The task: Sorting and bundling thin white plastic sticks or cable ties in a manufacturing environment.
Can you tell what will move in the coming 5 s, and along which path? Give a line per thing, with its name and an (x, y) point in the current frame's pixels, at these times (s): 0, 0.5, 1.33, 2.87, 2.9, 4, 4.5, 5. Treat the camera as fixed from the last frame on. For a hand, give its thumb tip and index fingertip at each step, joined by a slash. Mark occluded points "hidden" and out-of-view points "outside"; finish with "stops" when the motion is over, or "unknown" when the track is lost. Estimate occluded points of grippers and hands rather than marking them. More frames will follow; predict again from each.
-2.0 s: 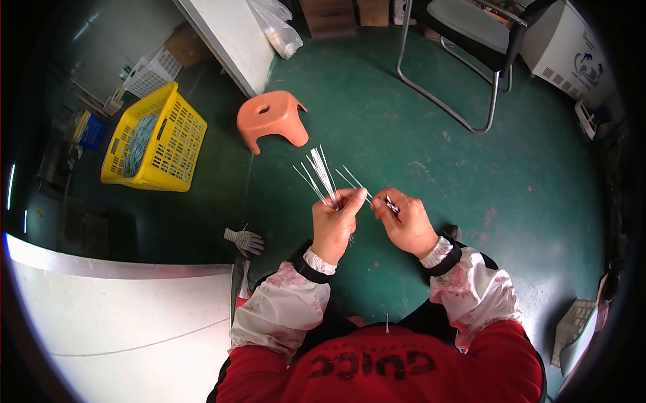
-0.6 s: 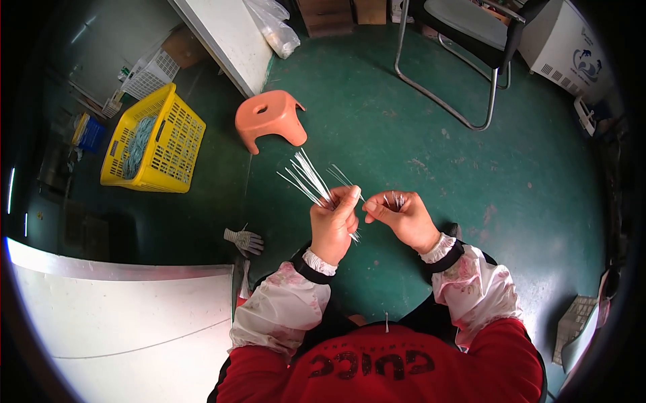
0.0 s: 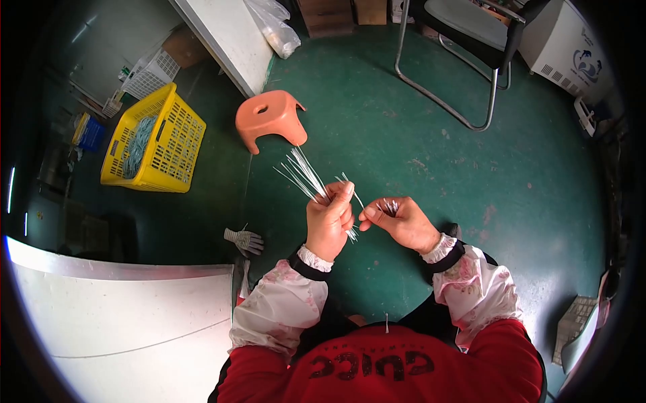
bundle of long white ties: (315, 190) (307, 191) (312, 188) (300, 200) (300, 200) (332, 216) (362, 237) (375, 225)
bundle of short folded white ties: (389, 209) (388, 208) (397, 207) (392, 225) (392, 225) (387, 221) (390, 255) (417, 210)
thin white tie: (355, 195) (354, 201) (362, 202) (353, 210) (353, 210) hidden hidden hidden
left hand: (348, 185)/(349, 191) (338, 185)/(343, 187) (344, 184)/(346, 189) (330, 192)/(326, 202) (330, 193)/(325, 202) (359, 222)/(360, 229) (383, 275)/(363, 261) (397, 262)/(376, 247)
right hand: (367, 212)/(364, 220) (367, 213)/(366, 220) (377, 209)/(379, 223) (375, 219)/(377, 225) (374, 219)/(376, 226) (374, 211)/(370, 233) (409, 192)/(405, 223) (407, 193)/(406, 220)

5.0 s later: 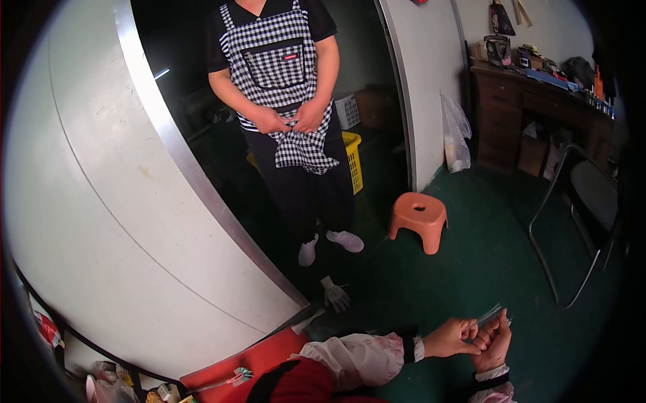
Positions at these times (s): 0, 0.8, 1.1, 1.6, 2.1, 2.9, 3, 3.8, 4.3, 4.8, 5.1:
bundle of long white ties: (479, 321) (492, 290) (491, 291) (492, 294) (470, 277) (467, 280) (468, 280) (466, 275) (460, 278) (471, 287) (472, 287)
bundle of short folded white ties: (508, 322) (518, 297) (519, 296) (518, 297) (524, 291) (488, 303) (490, 301) (488, 305) (488, 302) (500, 309) (500, 309)
thin white tie: hidden hidden (506, 278) (507, 285) (500, 297) (469, 320) (474, 313) (471, 320) (469, 319) (479, 325) (481, 327)
left hand: (478, 352)/(470, 338) (498, 293)/(498, 307) (495, 292)/(496, 306) (495, 297)/(496, 312) (477, 279)/(478, 291) (479, 290)/(477, 297) (480, 291)/(478, 297) (478, 285)/(477, 289) (476, 291)/(479, 289) (482, 295)/(486, 299) (484, 299)/(484, 304)
right hand: (507, 309)/(498, 327) (507, 290)/(501, 299) (504, 288)/(497, 295) (503, 290)/(497, 296) (513, 286)/(508, 287) (476, 310)/(472, 314) (476, 307)/(472, 311) (474, 309)/(469, 312) (476, 307)/(468, 307) (486, 306)/(479, 311) (487, 308)/(479, 312)

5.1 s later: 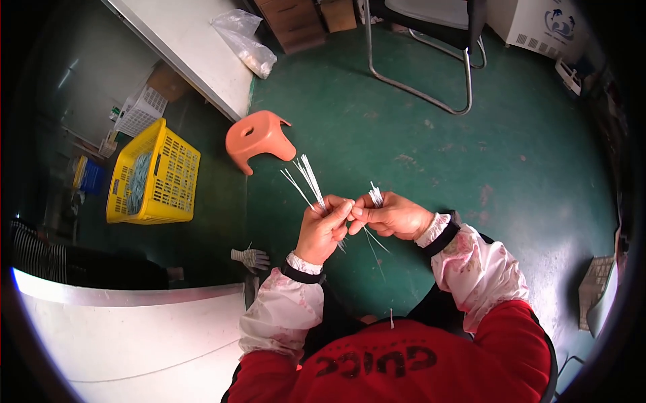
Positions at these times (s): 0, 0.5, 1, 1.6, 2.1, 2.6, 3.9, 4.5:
bundle of long white ties: (318, 200) (246, 198) (270, 196) (298, 194) (296, 195) (317, 193) stops
bundle of short folded white ties: (376, 198) (378, 200) (392, 181) (375, 210) (381, 192) stops
thin white tie: (367, 233) (308, 190) (369, 190) (346, 208) (343, 193) (339, 181) (340, 177) (338, 182)
left hand: (345, 202)/(350, 207) (269, 183)/(273, 184) (368, 224)/(367, 218) (328, 190)/(335, 190) (321, 183)/(327, 185) (348, 185)/(351, 185) (347, 181)/(351, 181) (346, 189)/(349, 191)
right hand: (357, 209)/(352, 217) (362, 216)/(361, 222) (373, 181)/(366, 191) (360, 219)/(362, 227) (363, 196)/(365, 206) (364, 192)/(367, 198) (366, 193)/(368, 191) (360, 201)/(364, 208)

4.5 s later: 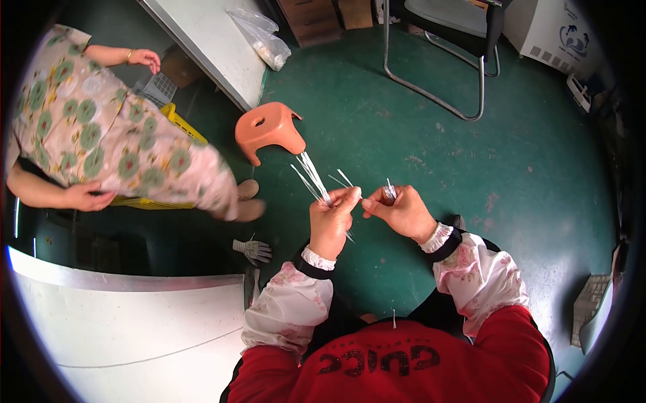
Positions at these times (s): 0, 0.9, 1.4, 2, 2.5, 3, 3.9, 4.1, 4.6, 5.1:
bundle of long white ties: (322, 194) (299, 195) (297, 193) (301, 187) (301, 190) (296, 196) (277, 167) (286, 171) (334, 192) (340, 191)
bundle of short folded white ties: (391, 193) (385, 200) (389, 198) (384, 202) (389, 203) (387, 206) (370, 178) (376, 187) (372, 209) (404, 186)
thin white tie: (347, 183) (348, 197) (349, 193) (348, 188) (351, 188) (348, 191) (330, 179) (334, 193) hidden hidden
left hand: (355, 191)/(357, 193) (328, 185)/(332, 187) (324, 181)/(328, 187) (327, 174)/(325, 187) (324, 176)/(328, 188) (321, 182)/(323, 195) (306, 162)/(303, 171) (312, 171)/(307, 179) (360, 200)/(362, 208) (351, 185)/(366, 199)
right hand: (368, 203)/(371, 211) (364, 208)/(368, 219) (366, 205)/(370, 210) (378, 199)/(375, 194) (384, 195)/(383, 191) (379, 196)/(381, 191) (354, 183)/(354, 201) (358, 183)/(350, 202) (361, 203)/(357, 231) (391, 173)/(379, 201)

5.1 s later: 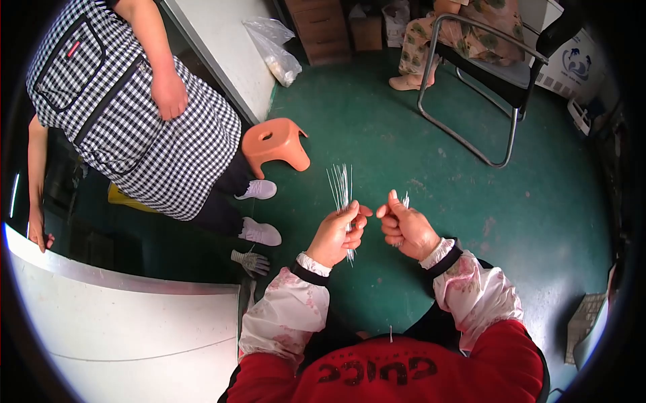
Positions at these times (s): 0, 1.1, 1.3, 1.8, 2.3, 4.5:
bundle of long white ties: (344, 207) (349, 245) (349, 242) (325, 233) (325, 241) (312, 219)
bundle of short folded white ties: (405, 205) (396, 229) (395, 228) (419, 212) (379, 247) (402, 226)
thin white tie: hidden (368, 227) (368, 225) (385, 239) (362, 278) (371, 234)
left hand: (354, 201)/(368, 216) (356, 244)/(376, 255) (357, 243)/(376, 255) (340, 232)/(355, 241) (352, 246)/(358, 254) (341, 213)/(345, 215)
right hand: (392, 192)/(380, 218) (368, 229)/(365, 235) (367, 226)/(364, 231) (396, 210)/(392, 216) (357, 258)/(353, 264) (381, 234)/(381, 242)

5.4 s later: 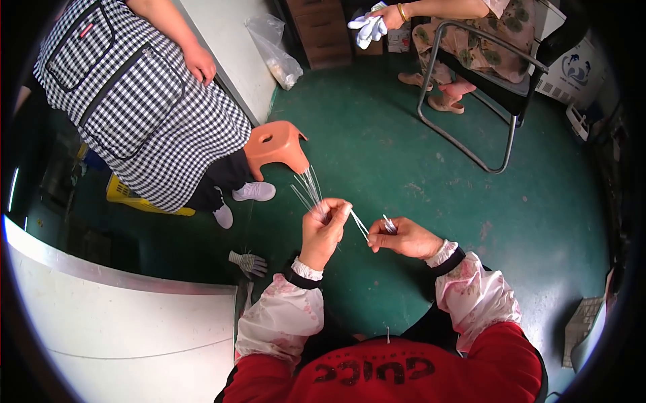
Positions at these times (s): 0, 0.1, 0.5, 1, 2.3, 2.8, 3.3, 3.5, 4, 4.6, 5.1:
bundle of long white ties: (318, 206) (309, 207) (308, 205) (308, 218) (325, 209) (328, 208) (317, 199) (318, 192) (315, 187) (342, 195) (369, 200)
bundle of short folded white ties: (390, 227) (392, 219) (389, 211) (368, 220) (374, 217) (392, 211) (392, 207) (397, 203) (397, 200) (395, 195) (415, 186)
thin white tie: (360, 225) (356, 219) (350, 200) (327, 204) (350, 194) (355, 196) (354, 195) (363, 194) (365, 198) hidden hidden
left hand: (348, 206)/(350, 208) (341, 204)/(343, 206) (333, 196)/(340, 194) (337, 218)/(345, 220) (354, 205)/(356, 210) (359, 204)/(362, 211) (350, 192)/(353, 200) (349, 179)/(351, 186) (347, 178)/(347, 184) (373, 192)/(372, 205) (403, 226)/(381, 222)
right hand: (373, 241)/(372, 246) (373, 234)/(372, 239) (367, 213)/(366, 221) (348, 222)/(349, 229) (362, 217)/(363, 217) (367, 218)/(369, 225) (371, 212)/(369, 222) (379, 206)/(377, 217) (381, 201)/(378, 218) (385, 186)/(381, 211) (407, 173)/(403, 191)

